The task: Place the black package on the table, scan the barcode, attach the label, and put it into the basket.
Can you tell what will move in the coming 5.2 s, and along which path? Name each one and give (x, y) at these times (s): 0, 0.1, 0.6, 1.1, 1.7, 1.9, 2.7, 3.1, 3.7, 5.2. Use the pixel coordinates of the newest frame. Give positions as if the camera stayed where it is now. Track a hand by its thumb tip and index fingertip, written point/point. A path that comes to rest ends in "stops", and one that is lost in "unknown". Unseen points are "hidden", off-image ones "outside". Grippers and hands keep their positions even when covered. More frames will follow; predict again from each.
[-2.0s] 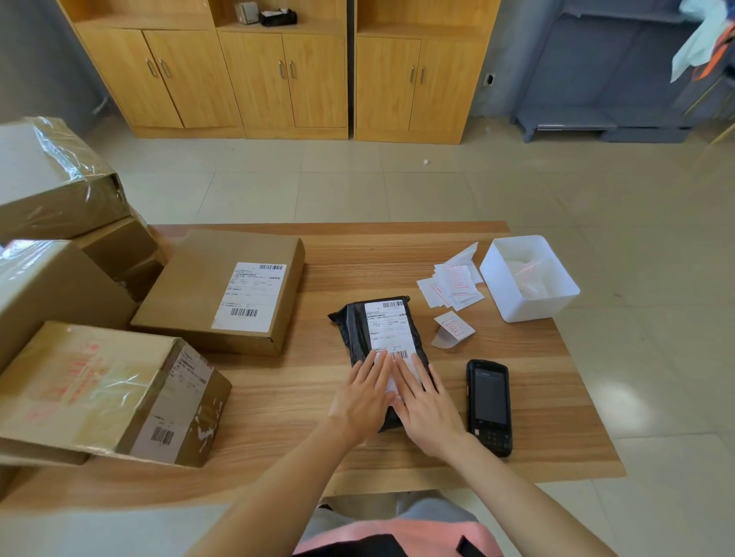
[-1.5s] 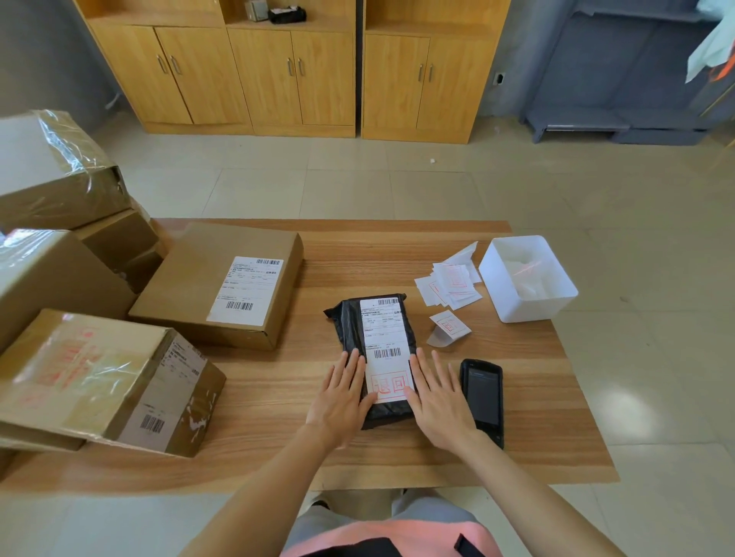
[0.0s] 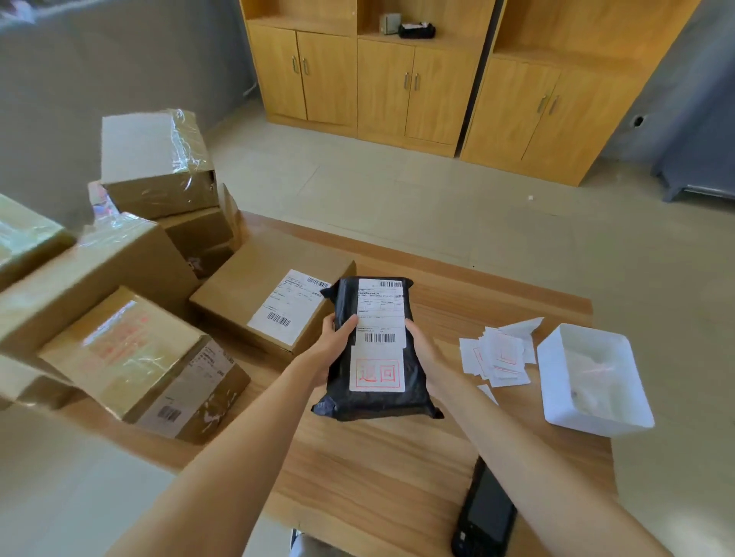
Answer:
black plastic package: (374, 348) (363, 331) (236, 300) outside outside outside outside outside outside outside
left hand: (358, 316)/(338, 317) (345, 298)/(326, 299) (193, 272)/(177, 279) outside outside outside outside outside outside outside
right hand: (391, 313)/(385, 330) (380, 299)/(377, 314) (253, 260)/(258, 274) outside outside outside outside outside outside outside

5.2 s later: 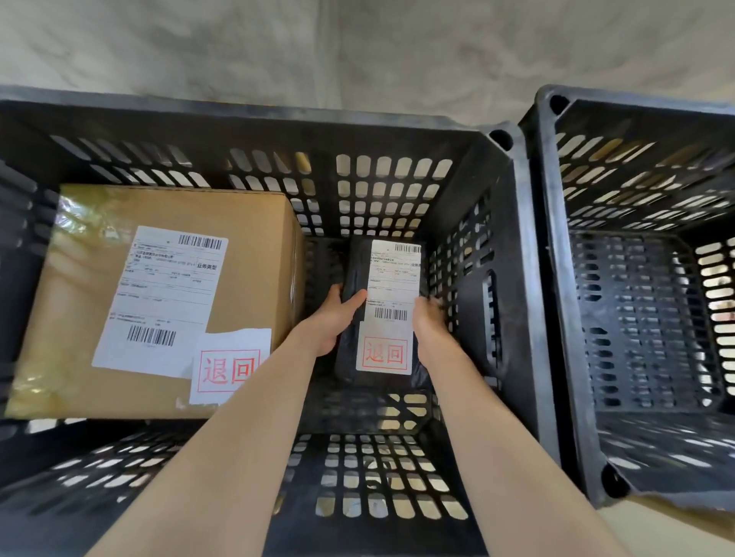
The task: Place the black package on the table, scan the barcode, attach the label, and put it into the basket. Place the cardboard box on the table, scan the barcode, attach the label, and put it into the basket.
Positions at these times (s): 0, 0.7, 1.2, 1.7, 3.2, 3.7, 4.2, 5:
black plastic package: (382, 310) (386, 312) (384, 337) (384, 337) hidden hidden hidden hidden
left hand: (367, 290)/(341, 283) (368, 277)/(343, 271) (373, 283)/(341, 257) unknown
right hand: (419, 300)/(418, 298) (416, 290)/(420, 292) (449, 270)/(483, 222) unknown

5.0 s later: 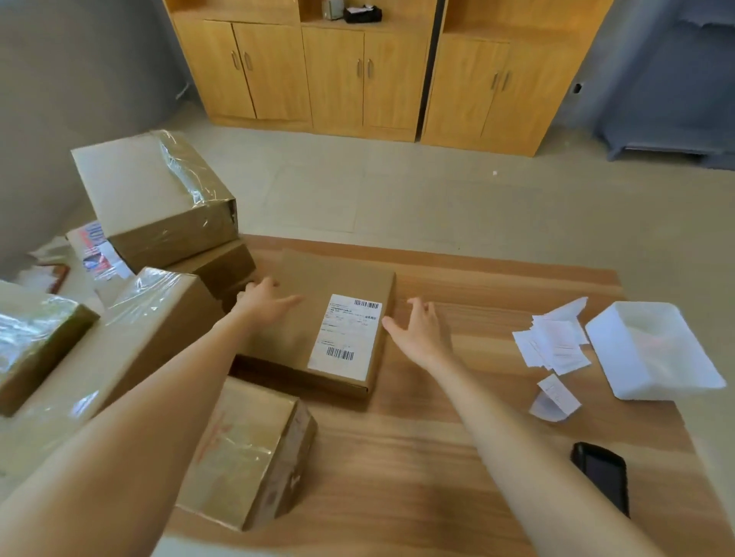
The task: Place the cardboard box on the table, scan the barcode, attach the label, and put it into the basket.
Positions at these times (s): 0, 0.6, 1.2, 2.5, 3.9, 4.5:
flat cardboard box with shipping label: (319, 320) (320, 318) (386, 314) (448, 390) stops
black handheld barcode scanner: (604, 480) (604, 480) (604, 480) (600, 504) (532, 482) (530, 532)
left hand: (302, 295)/(275, 282) (291, 297)/(264, 302) (357, 290)/(330, 300) (418, 379)/(366, 371) (420, 408)/(369, 395) (419, 414)/(367, 396)
right hand: (385, 315)/(407, 300) (354, 323)/(379, 329) (417, 328)/(440, 329) (582, 464)/(618, 449) (529, 524)/(517, 485) outside/(521, 530)

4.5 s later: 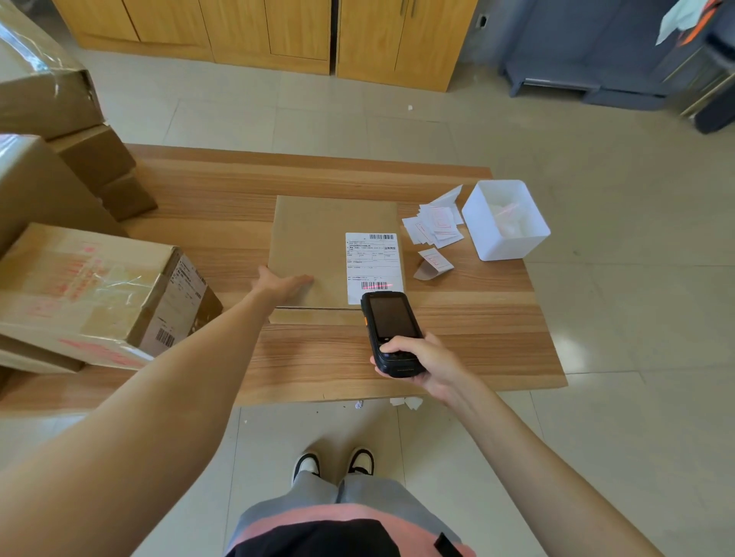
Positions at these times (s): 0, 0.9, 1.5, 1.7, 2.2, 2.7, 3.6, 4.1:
black handheld barcode scanner: (393, 333) (412, 315) (460, 320) (459, 325) (462, 331) stops
white label with red stamp: (436, 260) (436, 260) (436, 260) (436, 260) (436, 260) (436, 260) (435, 258) (421, 259)
left hand: (312, 276)/(268, 273) (312, 279)/(265, 273) (310, 282)/(262, 265) (311, 284)/(262, 265) (312, 285)/(265, 269) (315, 274)/(263, 256) (307, 231)/(262, 207) (336, 211)/(294, 190)
right hand: (377, 354)/(388, 335) (391, 336)/(410, 315) (441, 336)/(467, 320) (440, 345)/(467, 325) (447, 357)/(473, 333) (452, 339)/(475, 317) (435, 260)/(440, 264) (429, 256)/(437, 250)

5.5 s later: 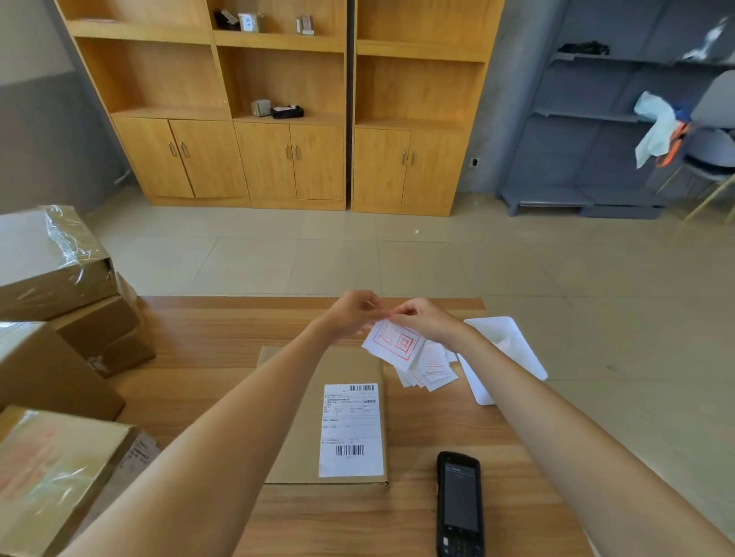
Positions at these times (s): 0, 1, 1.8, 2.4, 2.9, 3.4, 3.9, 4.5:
white label with red stamp: (393, 341) (396, 334) (395, 335) (386, 314) (387, 304) (380, 291) (370, 293) (454, 329)
translucent label backing paper: (396, 357) (400, 349) (398, 351) (401, 334) (411, 320) (413, 317) (447, 324) (532, 351)
left hand: (388, 312)/(381, 316) (392, 310)/(387, 312) (391, 313)/(387, 314) (372, 297)/(374, 297) (367, 289)/(369, 290) (358, 282)/(357, 282) (354, 277)/(354, 277) (442, 312)/(443, 312)
right hand: (389, 314)/(387, 323) (393, 315)/(395, 314) (396, 322)/(396, 320) (405, 331)/(395, 308) (422, 325)/(414, 311) (437, 324)/(431, 313) (468, 331)/(464, 317) (545, 367)/(547, 357)

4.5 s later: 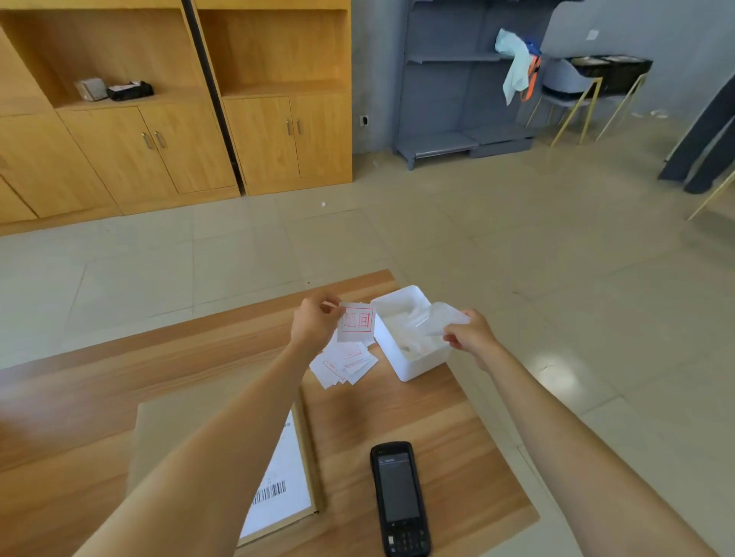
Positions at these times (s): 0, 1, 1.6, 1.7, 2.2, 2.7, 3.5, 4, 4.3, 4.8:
white label with red stamp: (356, 320) (354, 319) (276, 378) (258, 392) (196, 480) (187, 521) (192, 521) (182, 531) (175, 538) (175, 538)
translucent label backing paper: (436, 320) (411, 331) stops
left hand: (339, 307)/(340, 307) (338, 304)/(338, 305) (252, 366)/(248, 368) (234, 382)/(231, 386) (173, 488)/(168, 465) (164, 526)/(148, 518) (171, 520)/(151, 498) (181, 530)/(178, 477) (157, 556)/(167, 489) (148, 513)/(120, 492)
right hand: (451, 333)/(451, 322) (405, 315)/(410, 306) (302, 373)/(305, 365) (286, 383)/(289, 377) (228, 463)/(230, 461) (223, 505)/(220, 504) (227, 497)/(237, 476) (186, 554)/(187, 493) outside/(189, 488) (232, 471)/(261, 427)

